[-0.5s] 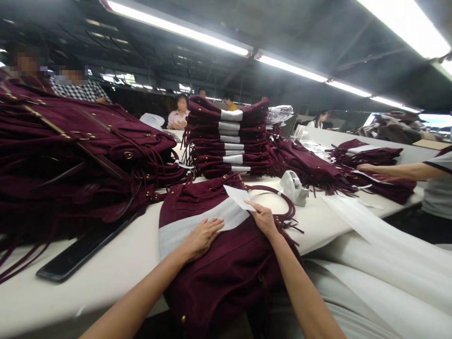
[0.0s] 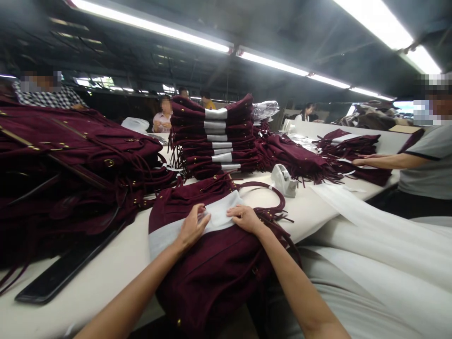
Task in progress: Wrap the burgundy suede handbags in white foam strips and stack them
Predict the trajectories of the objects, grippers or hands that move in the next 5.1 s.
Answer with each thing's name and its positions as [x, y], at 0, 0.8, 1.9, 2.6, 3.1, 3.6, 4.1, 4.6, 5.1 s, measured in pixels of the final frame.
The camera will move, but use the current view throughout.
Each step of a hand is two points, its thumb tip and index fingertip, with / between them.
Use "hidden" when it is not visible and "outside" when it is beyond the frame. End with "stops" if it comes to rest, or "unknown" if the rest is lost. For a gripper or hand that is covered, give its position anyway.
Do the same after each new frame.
burgundy suede handbag: [212, 247] [217, 245] [210, 245] [201, 232] [193, 241] [193, 241] [193, 241] [193, 241] [208, 238]
white foam strip: [205, 221] [202, 227] [205, 250] [199, 233] [201, 238] [203, 249] [218, 280] outside outside
left hand: [210, 215]/[208, 203] [214, 210]/[210, 211] [199, 221]/[197, 219] [194, 212]/[188, 213] [192, 209]/[186, 213] unknown
right hand: [234, 218]/[226, 216] [244, 299]/[241, 285] [277, 224]/[273, 217] [259, 211]/[258, 207] [235, 273]/[233, 239] [221, 258]/[224, 237] [243, 258]/[238, 242] [235, 280]/[231, 242] [242, 277]/[233, 251]

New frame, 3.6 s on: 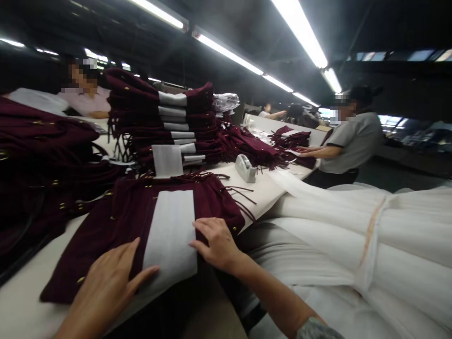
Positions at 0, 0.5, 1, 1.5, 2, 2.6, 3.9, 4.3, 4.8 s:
burgundy suede handbag: [152, 231] [152, 231] [152, 231] [176, 225] [176, 216] [171, 221] [164, 211] [160, 222] [168, 225]
white foam strip: [172, 235] [203, 253] [163, 325] stops
right hand: [192, 242]/[193, 224] [213, 236]/[207, 224] [207, 259]/[200, 227] [213, 256]/[203, 235] [211, 227]/[220, 223] [177, 235]/[182, 226] [176, 217]/[177, 223] [166, 244]/[153, 245] [145, 247]/[156, 228]

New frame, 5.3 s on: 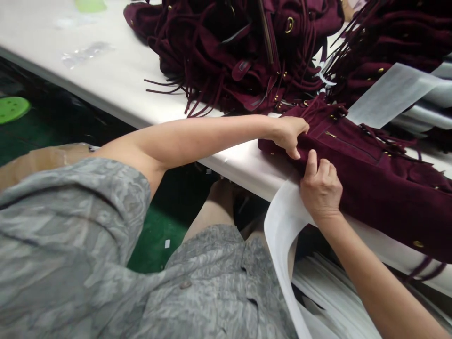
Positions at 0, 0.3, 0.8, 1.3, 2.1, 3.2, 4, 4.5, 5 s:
burgundy suede handbag: [364, 174] [346, 160] [367, 179] [356, 182] [335, 169] [340, 165] [321, 145] [328, 146] [332, 154]
left hand: [294, 156]/[299, 139] [300, 151]/[300, 144] [306, 142]/[306, 137] [282, 161]/[287, 151] [279, 155]/[279, 157] [265, 147]/[271, 158] unknown
right hand: [310, 173]/[311, 152] [306, 176]/[313, 164] [316, 176]/[312, 168] [314, 188]/[304, 177] [302, 192]/[298, 182] [383, 244]/[370, 222] [424, 215]/[404, 197] [404, 217]/[390, 198] [407, 237]/[413, 210]

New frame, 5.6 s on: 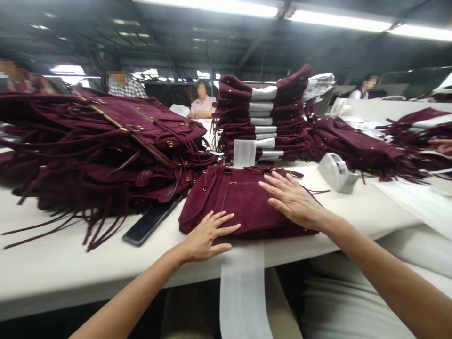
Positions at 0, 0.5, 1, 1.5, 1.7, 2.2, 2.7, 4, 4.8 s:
left hand: [231, 248]/[241, 226] [239, 230]/[245, 220] [252, 204]/[255, 198] [251, 204]/[253, 197] [260, 220]/[262, 201] [259, 233]/[264, 214] [257, 230]/[263, 214] stops
right hand: [271, 204]/[261, 189] [269, 215]/[263, 205] [272, 211]/[268, 198] [278, 210]/[279, 194] [279, 212]/[277, 197] [269, 207]/[266, 198] [264, 202]/[263, 194] unknown

